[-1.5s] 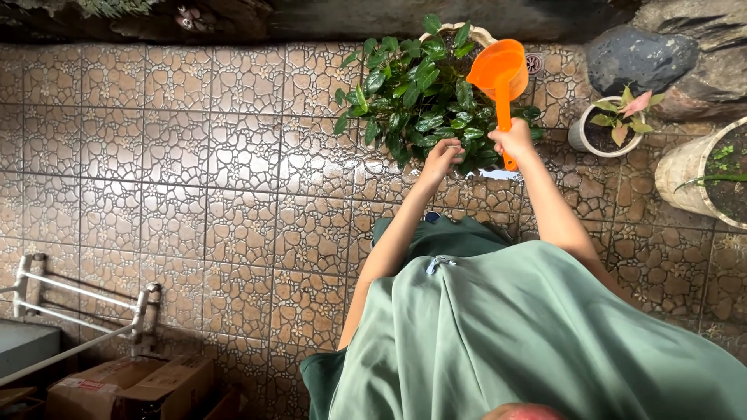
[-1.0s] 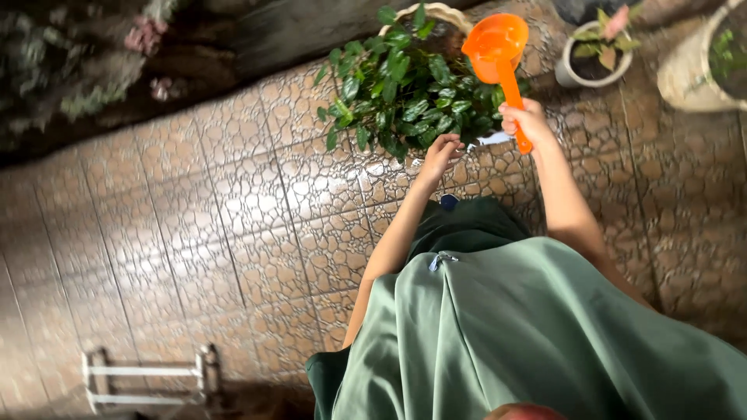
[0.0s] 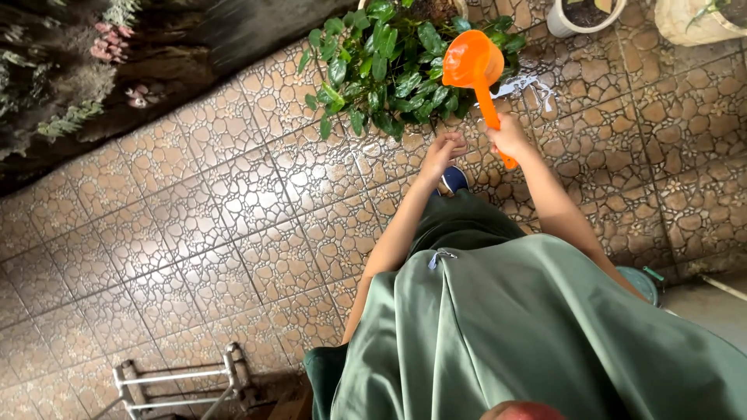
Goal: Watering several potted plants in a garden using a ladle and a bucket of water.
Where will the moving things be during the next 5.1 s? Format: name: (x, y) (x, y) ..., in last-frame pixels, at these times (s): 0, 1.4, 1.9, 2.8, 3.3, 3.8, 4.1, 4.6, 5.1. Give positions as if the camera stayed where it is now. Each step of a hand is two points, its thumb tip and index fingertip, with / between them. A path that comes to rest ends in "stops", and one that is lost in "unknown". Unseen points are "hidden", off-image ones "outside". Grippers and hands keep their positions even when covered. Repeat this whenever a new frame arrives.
orange plastic ladle: (479, 77) (523, 28) outside outside outside outside outside outside outside
left hand: (454, 139)/(459, 134) (451, 72)/(457, 70) (491, 1)/(492, 0) outside outside outside outside outside outside
right hand: (486, 129)/(487, 128) (535, 75)/(533, 73) (559, 18)/(558, 16) outside outside outside outside outside outside

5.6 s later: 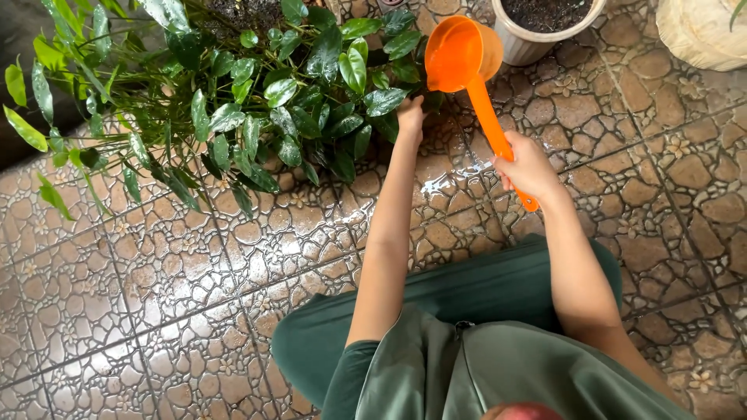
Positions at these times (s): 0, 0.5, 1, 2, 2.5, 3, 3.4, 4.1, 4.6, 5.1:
orange plastic ladle: (473, 77) (474, 68) (469, 65) (462, 70) (468, 52) (456, 48) (460, 49) (465, 42) (449, 52) (443, 53)
left hand: (422, 96)/(417, 85) (422, 98)/(419, 93) (423, 98)/(419, 91) (394, 96)/(396, 90) (434, 84)/(438, 85) (379, 68)/(368, 58) (394, 61)/(369, 46) (385, 61)/(389, 60) (385, 69)/(382, 70) (380, 64)/(381, 64)
right hand: (492, 161)/(493, 154) (488, 150)/(488, 142) (481, 142)/(481, 136) (479, 151)/(479, 144) (481, 131)/(480, 122) (472, 132)/(472, 122) (474, 134)/(473, 124) (478, 130)/(478, 118) (468, 141)/(468, 129) (462, 147)/(461, 132)

